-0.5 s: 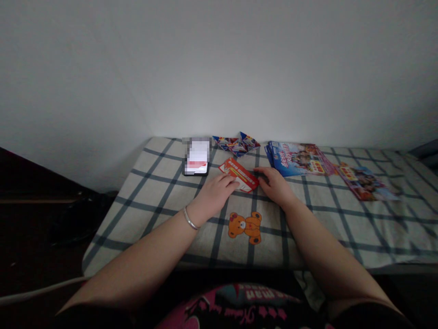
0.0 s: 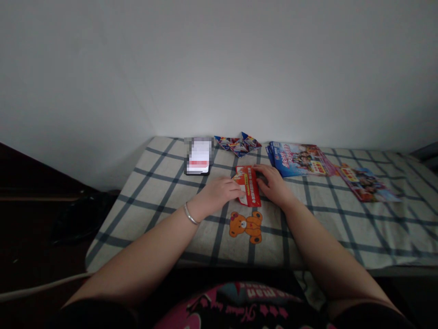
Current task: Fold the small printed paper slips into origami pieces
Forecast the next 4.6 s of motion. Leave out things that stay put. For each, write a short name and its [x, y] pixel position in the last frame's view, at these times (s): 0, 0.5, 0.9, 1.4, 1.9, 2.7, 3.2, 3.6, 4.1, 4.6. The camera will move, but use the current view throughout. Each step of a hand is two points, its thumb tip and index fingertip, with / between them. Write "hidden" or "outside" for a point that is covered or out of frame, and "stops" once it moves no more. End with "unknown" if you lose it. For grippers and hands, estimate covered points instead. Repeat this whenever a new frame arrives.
red and blue printed paper slip: [248, 186] [248, 185] [247, 189] [248, 186] [245, 180] [242, 183] [243, 183] [242, 180] stops
left hand: [238, 196]/[244, 196] [236, 195]/[243, 196] [233, 193]/[240, 192] [245, 208]/[246, 192] [233, 190]/[238, 186] [235, 194]/[237, 182] [238, 196]/[239, 186] [233, 188]/[231, 188] [234, 183]/[231, 182] [233, 180]/[229, 180]
right hand: [259, 180]/[251, 170] [252, 178]/[248, 163] [260, 174]/[255, 172] [263, 174]/[259, 174] [262, 178]/[258, 176] [258, 190]/[257, 192] [256, 191]/[252, 188] [249, 188]/[247, 188] [247, 180]/[245, 179] [247, 179]/[246, 179]

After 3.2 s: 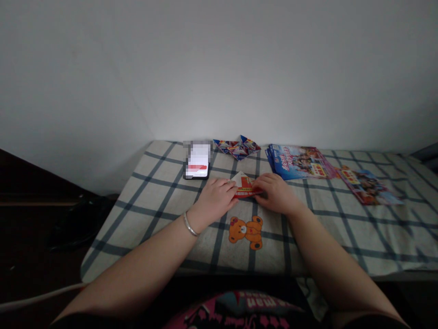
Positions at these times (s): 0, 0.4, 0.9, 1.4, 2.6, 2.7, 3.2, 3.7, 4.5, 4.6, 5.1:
left hand: [237, 199]/[239, 190] [233, 192]/[231, 192] [233, 186]/[230, 186] [233, 184]/[229, 183] [232, 185]/[238, 173] [231, 184]/[238, 171] [240, 194]/[247, 188] [242, 195]/[244, 189] [242, 200]/[247, 189] stops
right hand: [256, 195]/[252, 191] [249, 192]/[246, 191] [247, 184]/[245, 182] [247, 182]/[246, 182] [251, 180]/[251, 181] [251, 180]/[251, 180] [252, 180]/[250, 177] [251, 188]/[247, 189] [267, 187]/[261, 188] [271, 186]/[264, 187] [271, 178]/[266, 180]

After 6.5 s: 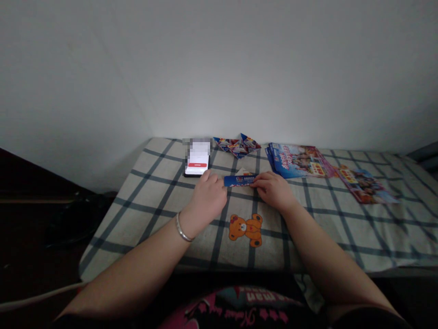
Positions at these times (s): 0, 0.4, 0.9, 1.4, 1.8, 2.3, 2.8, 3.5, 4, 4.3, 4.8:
left hand: [225, 191]/[222, 195] [235, 197]/[235, 185] [229, 190]/[223, 192] [232, 191]/[234, 180] [232, 191]/[236, 176] [229, 186]/[237, 167] [237, 192]/[240, 191] [238, 198]/[244, 191] [238, 197]/[242, 194] [239, 199]/[243, 193] [238, 199]/[247, 192]
right hand: [257, 186]/[250, 188] [257, 187]/[249, 188] [269, 182]/[264, 186] [254, 185]/[253, 177] [251, 189]/[248, 182] [251, 185]/[249, 185] [250, 189]/[251, 187] [252, 190]/[251, 185] [250, 186]/[248, 185] [249, 185]/[249, 187] [250, 183]/[256, 178]

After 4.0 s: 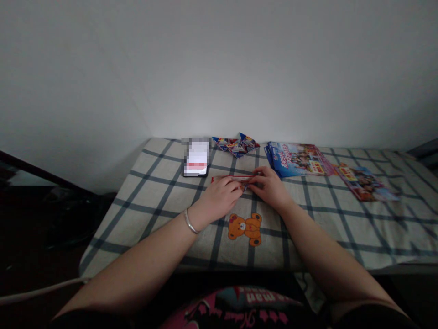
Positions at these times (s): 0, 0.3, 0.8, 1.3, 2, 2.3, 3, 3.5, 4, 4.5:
left hand: [238, 197]/[242, 193] [238, 198]/[242, 192] [238, 198]/[247, 191] [242, 200]/[249, 190] [241, 199]/[246, 192] [239, 200]/[245, 193] [235, 199]/[241, 194] [238, 200]/[246, 190] [236, 200]/[240, 195] [233, 196]/[243, 180]
right hand: [249, 185]/[248, 184] [248, 184]/[249, 186] [249, 182]/[255, 177] [252, 181]/[254, 176] [253, 184]/[252, 172] [255, 182]/[252, 173] [256, 181]/[251, 174] [254, 183]/[248, 183] [251, 185]/[248, 186] [252, 187]/[249, 182]

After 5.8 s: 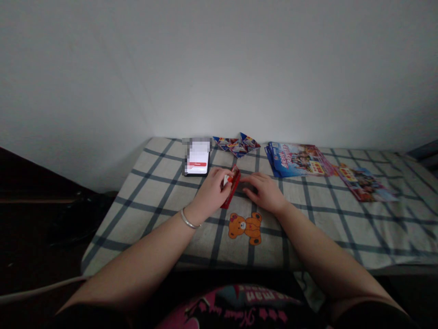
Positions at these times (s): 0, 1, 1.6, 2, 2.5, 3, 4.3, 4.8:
red and blue printed paper slip: [231, 187] [241, 190] [236, 182] [237, 179] [238, 177] [238, 178] [239, 185] [237, 184]
left hand: [228, 183]/[233, 176] [234, 192]/[237, 191] [231, 193]/[229, 189] [232, 191]/[240, 187] [234, 193]/[240, 187] [239, 200]/[247, 188] [234, 193]/[236, 178] [231, 193]/[236, 178]
right hand: [244, 189]/[239, 184] [252, 186]/[249, 168] [253, 185]/[248, 178] [254, 186]/[247, 181] [250, 187]/[246, 177] [249, 183]/[246, 167] [244, 194]/[243, 185] [242, 190]/[240, 189]

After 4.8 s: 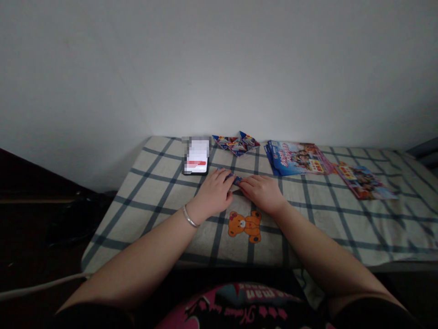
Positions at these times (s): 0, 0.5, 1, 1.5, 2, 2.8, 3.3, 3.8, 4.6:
left hand: [231, 191]/[236, 177] [232, 186]/[231, 188] [233, 186]/[236, 183] [231, 190]/[240, 186] [232, 186]/[238, 176] [236, 193]/[242, 192] [231, 188]/[239, 189] stops
right hand: [242, 189]/[240, 188] [254, 180]/[250, 180] [243, 185]/[239, 182] [237, 202]/[236, 182] [247, 185]/[244, 182] [248, 188]/[248, 185] [250, 186]/[249, 183] [247, 190]/[243, 189] [247, 186]/[247, 189]

